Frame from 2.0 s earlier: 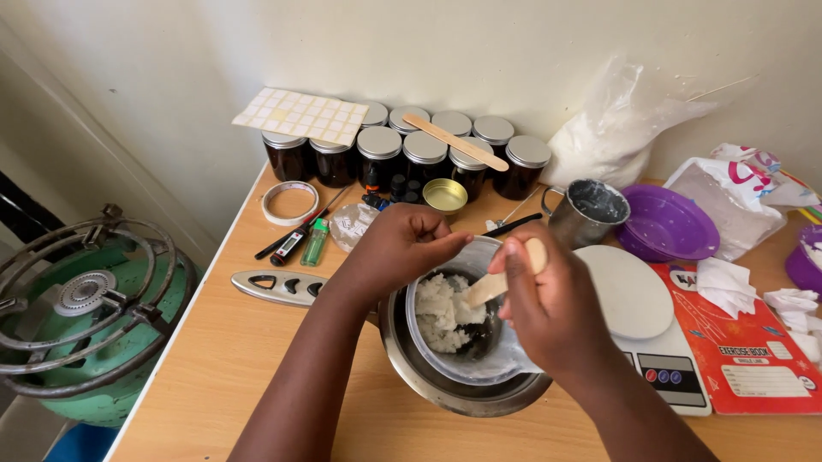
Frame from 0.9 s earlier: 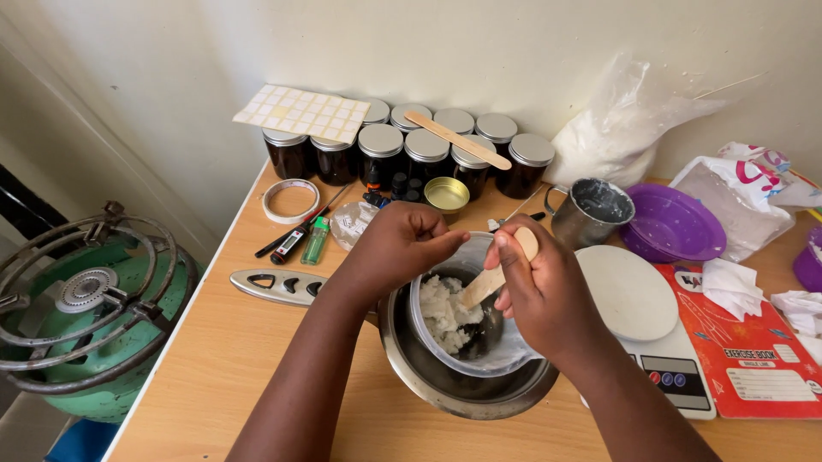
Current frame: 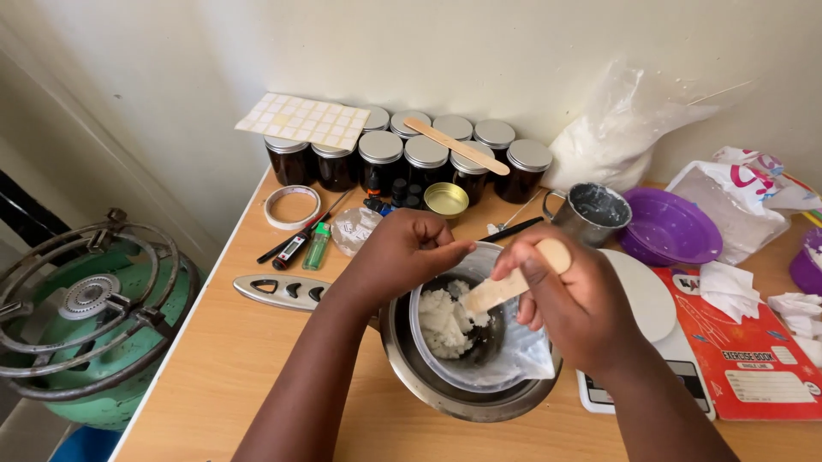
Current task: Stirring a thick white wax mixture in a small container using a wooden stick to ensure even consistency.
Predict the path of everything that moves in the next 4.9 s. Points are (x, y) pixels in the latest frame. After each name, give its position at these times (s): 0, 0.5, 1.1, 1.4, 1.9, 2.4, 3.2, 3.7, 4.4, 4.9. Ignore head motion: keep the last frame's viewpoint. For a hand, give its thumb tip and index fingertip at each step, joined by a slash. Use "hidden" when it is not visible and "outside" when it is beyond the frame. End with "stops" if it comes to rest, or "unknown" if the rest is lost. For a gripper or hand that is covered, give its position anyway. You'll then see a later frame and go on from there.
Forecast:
wide wooden stirring stick: (514, 280) (503, 299) (492, 304) (490, 298) (481, 287) (484, 313) (485, 296) (466, 313) (521, 288) (505, 285)
right hand: (523, 250)/(504, 273) (501, 276)/(482, 303) (473, 306)/(460, 302) (477, 290)/(458, 302) (480, 265)/(467, 283) (469, 315)/(456, 313) (504, 261)/(490, 282) (474, 284)/(462, 309) (533, 246)/(513, 273) (523, 248)/(507, 270)

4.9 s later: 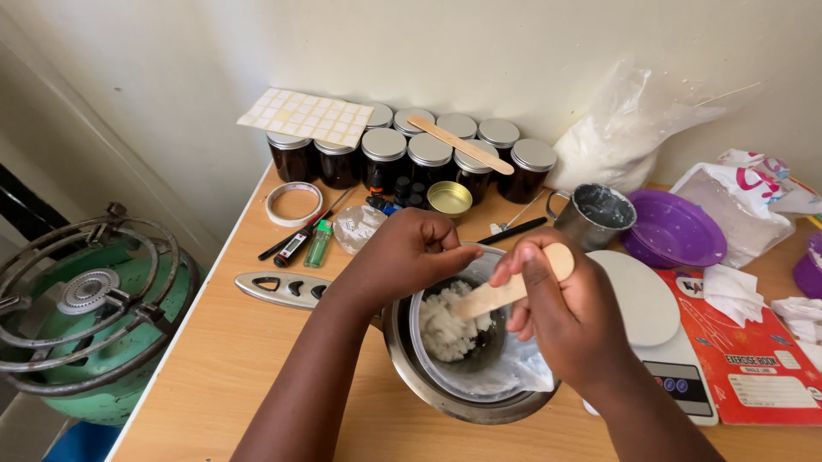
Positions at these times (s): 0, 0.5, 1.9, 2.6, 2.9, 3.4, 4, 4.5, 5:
wide wooden stirring stick: (511, 286) (500, 296) (506, 301) (492, 301) (515, 305) (496, 328) (522, 314) (509, 274) (513, 299)
right hand: (530, 249)/(513, 271) (501, 264)/(490, 296) (506, 274)/(492, 304) (476, 306)/(462, 325) (527, 278)/(509, 308) (481, 334)/(477, 349) (511, 318)/(495, 318) (533, 248)/(511, 265) (525, 258)/(501, 291)

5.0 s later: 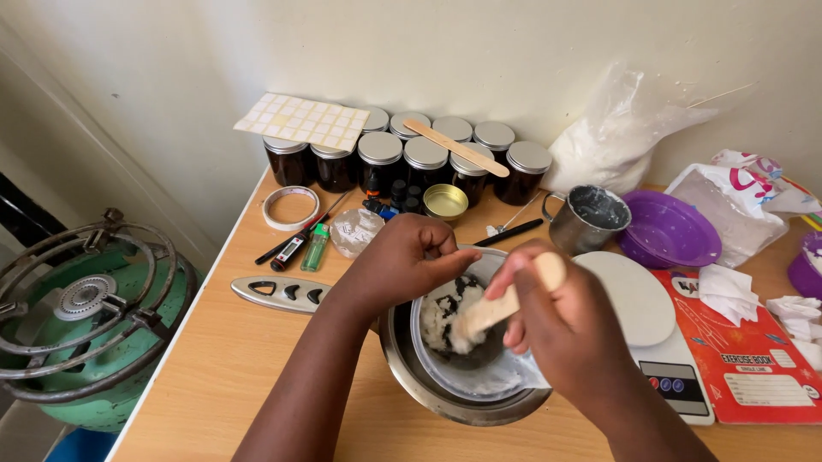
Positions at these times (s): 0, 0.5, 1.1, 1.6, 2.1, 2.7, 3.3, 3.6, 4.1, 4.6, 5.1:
wide wooden stirring stick: (507, 300) (480, 291) (517, 321) (524, 288) (490, 283) (493, 325) (515, 319) (538, 290) (507, 287) (482, 314) (514, 315)
right hand: (518, 260)/(495, 292) (497, 267)/(476, 290) (494, 319)/(503, 346) (529, 261)/(514, 291) (505, 254)/(486, 280) (487, 293)/(479, 332) (491, 323)/(486, 330) (557, 250)/(524, 286) (490, 265)/(479, 295) (483, 282)/(471, 320) (498, 305)/(487, 323)

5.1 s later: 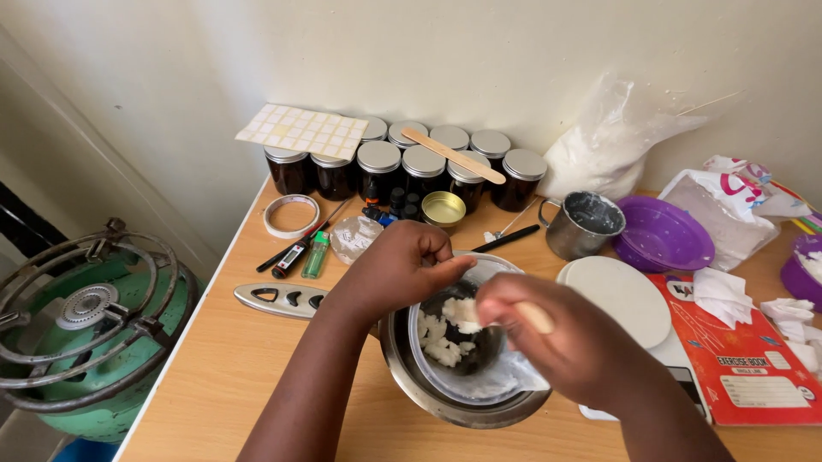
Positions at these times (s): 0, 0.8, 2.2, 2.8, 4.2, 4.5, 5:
wide wooden stirring stick: (511, 318) (488, 290) (475, 314) (470, 343) (496, 299) (498, 288) (481, 324)
right hand: (495, 309)/(486, 327) (496, 262)/(480, 289) (476, 301)/(474, 301) (462, 348)/(461, 355) (496, 275)/(483, 287) (510, 268)/(495, 268) (465, 328)/(463, 340)

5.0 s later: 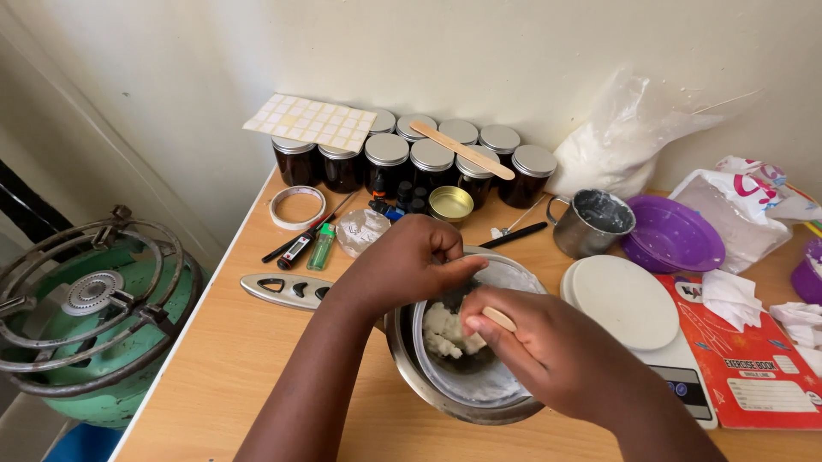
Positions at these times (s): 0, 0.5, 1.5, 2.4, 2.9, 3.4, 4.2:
wide wooden stirring stick: (491, 320) (491, 299) (523, 297) (500, 343) (491, 301) (522, 282) (498, 332)
left hand: (484, 264)/(441, 279) (482, 261)/(442, 279) (483, 262)/(438, 277) (485, 264)/(437, 277) (474, 254)/(427, 269) stops
right hand: (475, 323)/(472, 335) (478, 306)/(455, 297) (531, 280)/(506, 293) (511, 343)/(469, 334) (480, 294)/(460, 302) (524, 263)/(505, 276) (489, 334)/(466, 334)

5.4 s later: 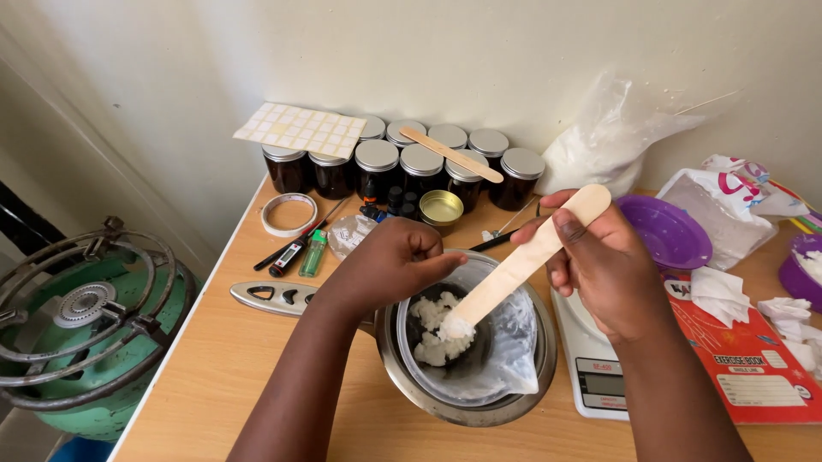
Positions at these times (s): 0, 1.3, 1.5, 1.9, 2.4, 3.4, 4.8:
wide wooden stirring stick: (527, 261) (651, 222) (635, 234) (571, 248) (591, 235) (676, 240) (606, 244)
right hand: (562, 217)/(547, 209) (711, 179)/(694, 186) (726, 186)/(682, 202) (627, 203)/(605, 204) (643, 191)/(631, 198) (763, 188)/(747, 195) (648, 214)/(631, 220)

